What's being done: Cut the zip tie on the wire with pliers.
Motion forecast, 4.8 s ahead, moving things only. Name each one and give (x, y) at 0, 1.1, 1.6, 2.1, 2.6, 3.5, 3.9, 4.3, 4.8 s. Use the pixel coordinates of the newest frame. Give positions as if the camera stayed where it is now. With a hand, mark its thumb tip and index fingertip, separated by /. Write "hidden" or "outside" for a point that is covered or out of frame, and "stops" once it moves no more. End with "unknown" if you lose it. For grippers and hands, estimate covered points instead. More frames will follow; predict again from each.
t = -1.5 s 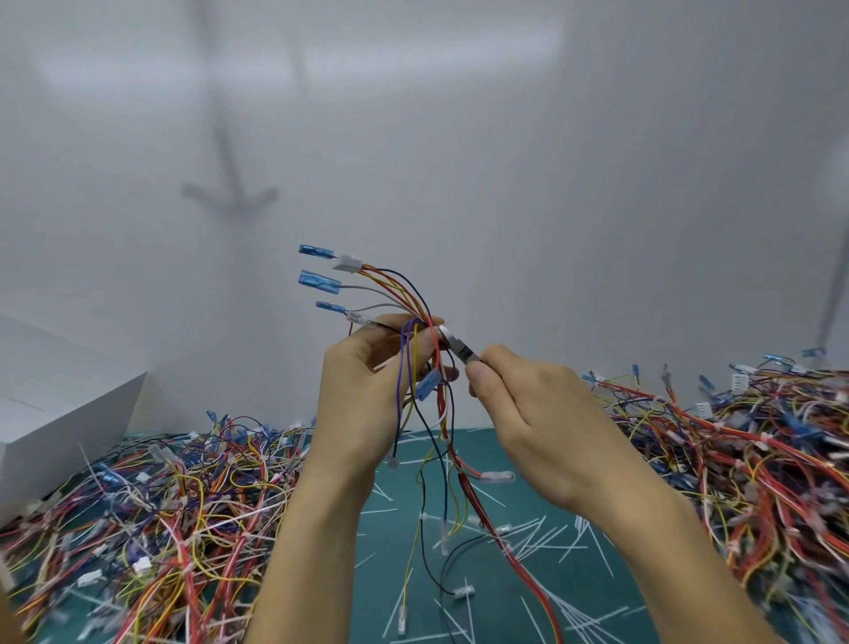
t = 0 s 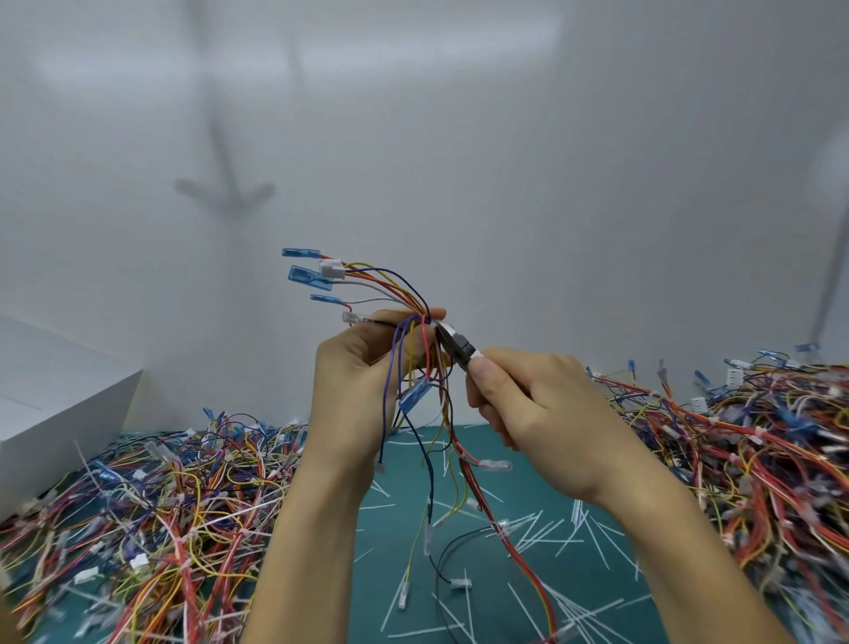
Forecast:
green-handled cutting pliers: (466, 353) (460, 343) (463, 344) (465, 340) (463, 340) (461, 341) (462, 344) (462, 349) (482, 400)

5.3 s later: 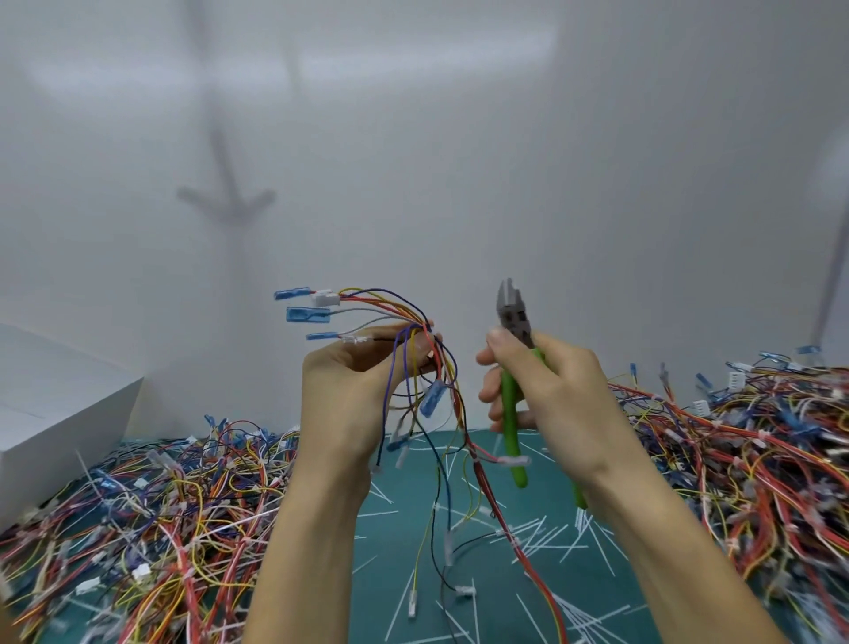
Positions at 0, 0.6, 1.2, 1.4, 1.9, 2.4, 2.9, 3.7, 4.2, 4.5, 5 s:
multicolored wire harness: (435, 374) (451, 370) (515, 352) (513, 349) (470, 355) (430, 364) (445, 362) (469, 367) (467, 366) (465, 365) (455, 370)
green-handled cutting pliers: (520, 356) (521, 357) (572, 350) (566, 356) (529, 370) (538, 320) (499, 371) (519, 389) (491, 370) (488, 368) (504, 397)
left hand: (432, 339)/(429, 327) (441, 338)/(445, 338) (425, 316)/(455, 352) (440, 306)/(480, 343) (434, 348)/(434, 347) (412, 356)/(399, 343) (434, 351)/(423, 339) (464, 351)/(461, 342) stops
right hand: (490, 330)/(477, 365) (461, 362)/(470, 368) (526, 332)/(517, 335) (519, 335)/(512, 339) (487, 356)/(479, 364) (547, 286)/(498, 335) (466, 352)/(490, 383) (482, 359)/(528, 420) (482, 361)/(501, 418) (483, 354)/(502, 419) (483, 355)/(480, 415)

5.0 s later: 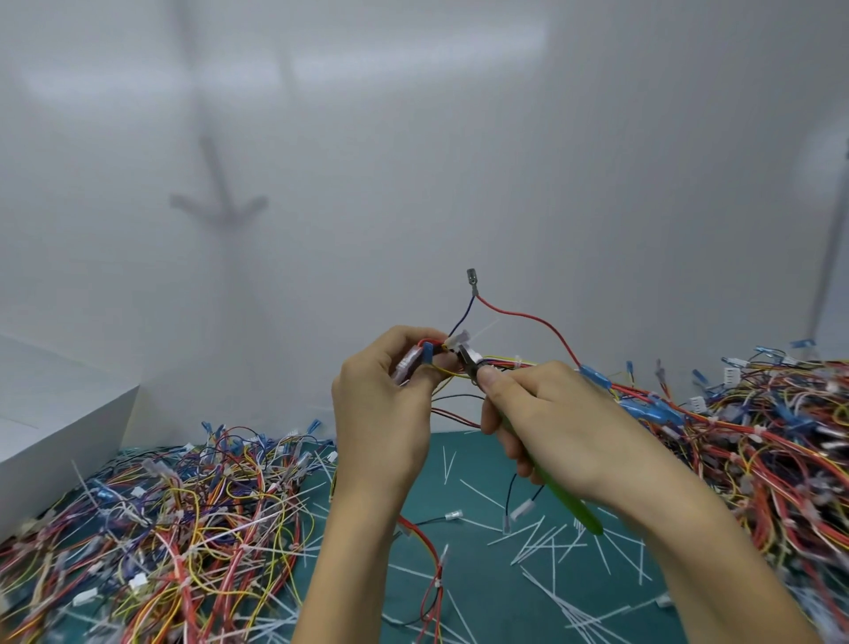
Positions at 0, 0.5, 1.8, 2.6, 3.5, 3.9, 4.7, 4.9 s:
multicolored wire harness: (448, 372) (453, 376) (449, 376) (402, 366) (486, 358) (504, 346) (431, 362) (406, 393)
green-handled cutting pliers: (497, 398) (484, 382) (483, 380) (491, 379) (533, 334) (562, 319) (524, 367) (525, 380)
left hand: (451, 352)/(454, 342) (442, 363)/(463, 350) (450, 358)/(451, 352) (372, 356)/(371, 353) (440, 368)/(446, 362) (449, 383)/(426, 355) (423, 383)/(426, 377) (396, 383)/(400, 383)
right hand: (475, 357)/(474, 417) (485, 358)/(493, 430) (481, 363)/(499, 432) (479, 329)/(456, 390) (542, 293)/(483, 331) (579, 274)/(514, 308) (519, 320)/(487, 348) (508, 341)/(500, 388)

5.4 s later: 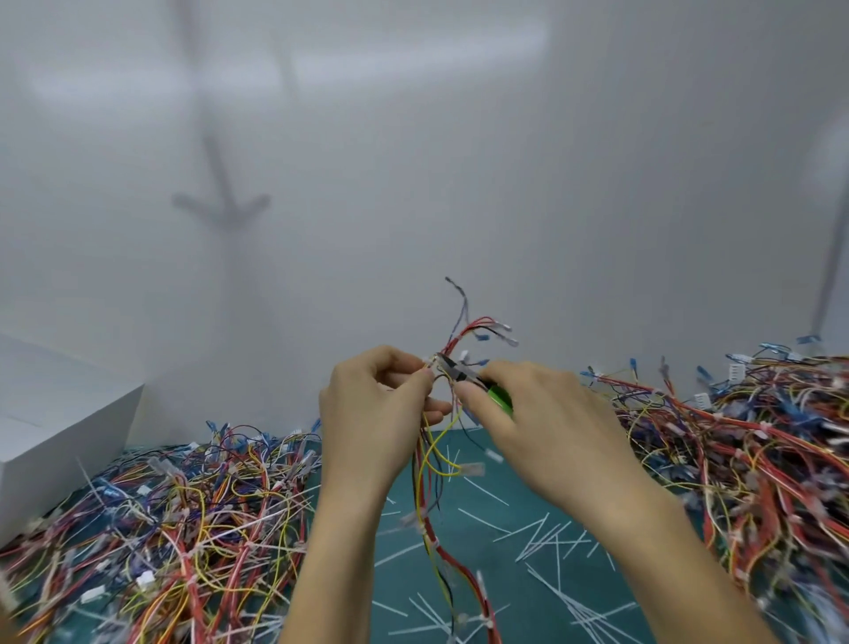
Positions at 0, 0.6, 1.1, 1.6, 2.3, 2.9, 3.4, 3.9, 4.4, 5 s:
multicolored wire harness: (432, 398) (450, 400) (452, 400) (452, 403) (452, 404) (452, 404) (451, 407) (428, 422) (436, 424) (424, 426)
green-handled cutting pliers: (486, 388) (499, 385) (502, 386) (499, 386) (497, 386) (490, 384) (496, 407) (509, 381) (514, 380) (487, 394)
left hand: (424, 372)/(428, 375) (443, 367)/(454, 372) (442, 367)/(452, 370) (438, 369)/(451, 370) (437, 369)/(451, 374) (439, 369)/(451, 375) (444, 367)/(451, 371) (438, 361)/(445, 361) (468, 402)/(457, 377) (430, 383)/(415, 368)
right hand: (457, 372)/(481, 395) (472, 370)/(491, 389) (469, 371)/(488, 393) (469, 374)/(500, 407) (466, 380)/(519, 429) (465, 380)/(519, 433) (472, 367)/(477, 423) (458, 371)/(474, 408) (462, 379)/(481, 395) (444, 384)/(499, 420)

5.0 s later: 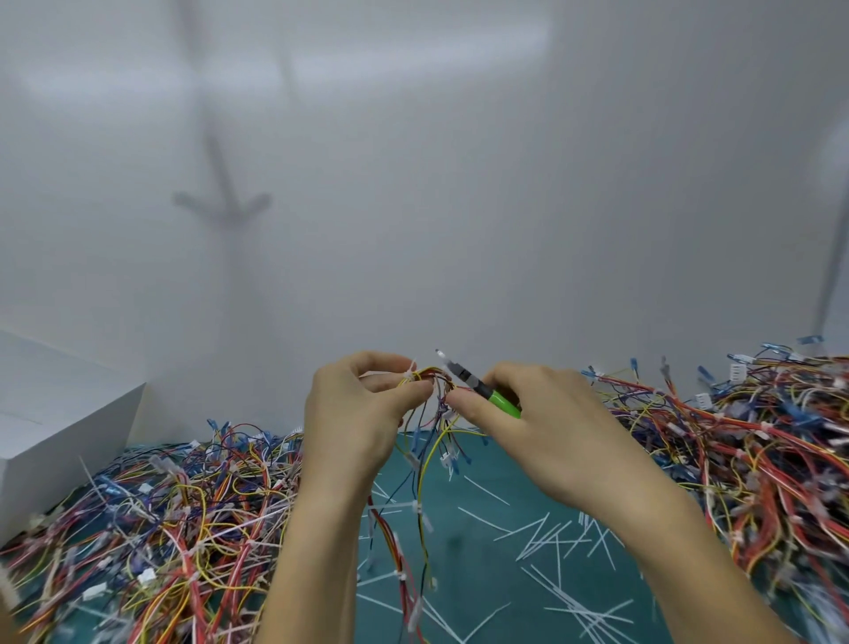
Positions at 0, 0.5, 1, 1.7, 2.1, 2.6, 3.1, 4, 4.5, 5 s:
multicolored wire harness: (424, 425) (433, 439) (442, 442) (442, 445) (445, 448) (445, 447) (444, 448) (444, 450) (442, 449) (417, 442)
green-handled cutting pliers: (488, 393) (485, 397) (493, 397) (496, 397) (499, 397) (500, 396) (499, 399) (497, 402) (489, 399) (500, 425)
left hand: (431, 382)/(416, 367) (448, 383)/(434, 368) (457, 383)/(442, 366) (449, 385)/(446, 367) (448, 388)/(446, 368) (445, 386)/(445, 374) (445, 389)/(444, 376) (446, 390)/(444, 377) (440, 386)/(440, 377) (378, 376)/(390, 350)
right hand: (445, 383)/(500, 419) (446, 385)/(480, 407) (451, 385)/(494, 409) (452, 383)/(494, 407) (455, 390)/(496, 410) (453, 390)/(495, 406) (451, 394)/(509, 409) (451, 395)/(509, 407) (439, 393)/(499, 411) (476, 376)/(480, 428)

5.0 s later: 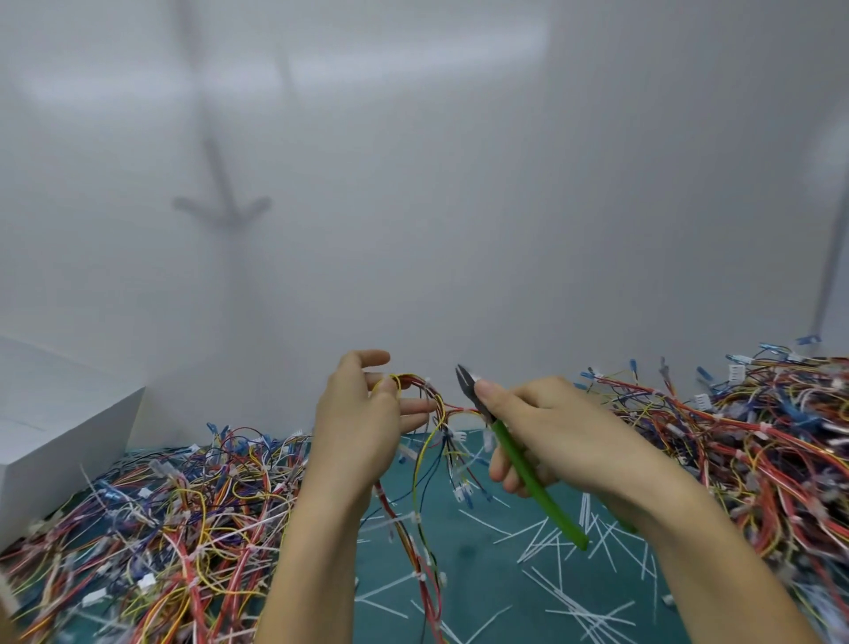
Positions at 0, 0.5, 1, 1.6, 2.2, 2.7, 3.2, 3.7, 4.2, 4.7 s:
multicolored wire harness: (418, 445) (413, 439) (436, 455) (472, 450) (474, 441) (442, 442) (421, 446) (417, 451) stops
green-handled cutting pliers: (500, 428) (504, 390) (482, 402) (525, 358) (546, 355) (539, 368) (496, 396) (502, 396) stops
left hand: (378, 379)/(390, 353) (381, 375)/(375, 338) (407, 371)/(396, 342) (440, 390)/(459, 353) (377, 311)/(484, 374) (445, 387)/(464, 364) (442, 393)/(425, 371) (445, 395)/(428, 374) (442, 400)/(427, 378) (443, 405)/(427, 381)
right hand: (476, 379)/(481, 430) (445, 366)/(465, 412) (422, 432)/(435, 424) (462, 385)/(478, 376) (485, 367)/(499, 363) (492, 346)/(517, 394) (453, 394)/(485, 386) (457, 393)/(489, 384) (455, 394)/(491, 390) (453, 395)/(502, 398)

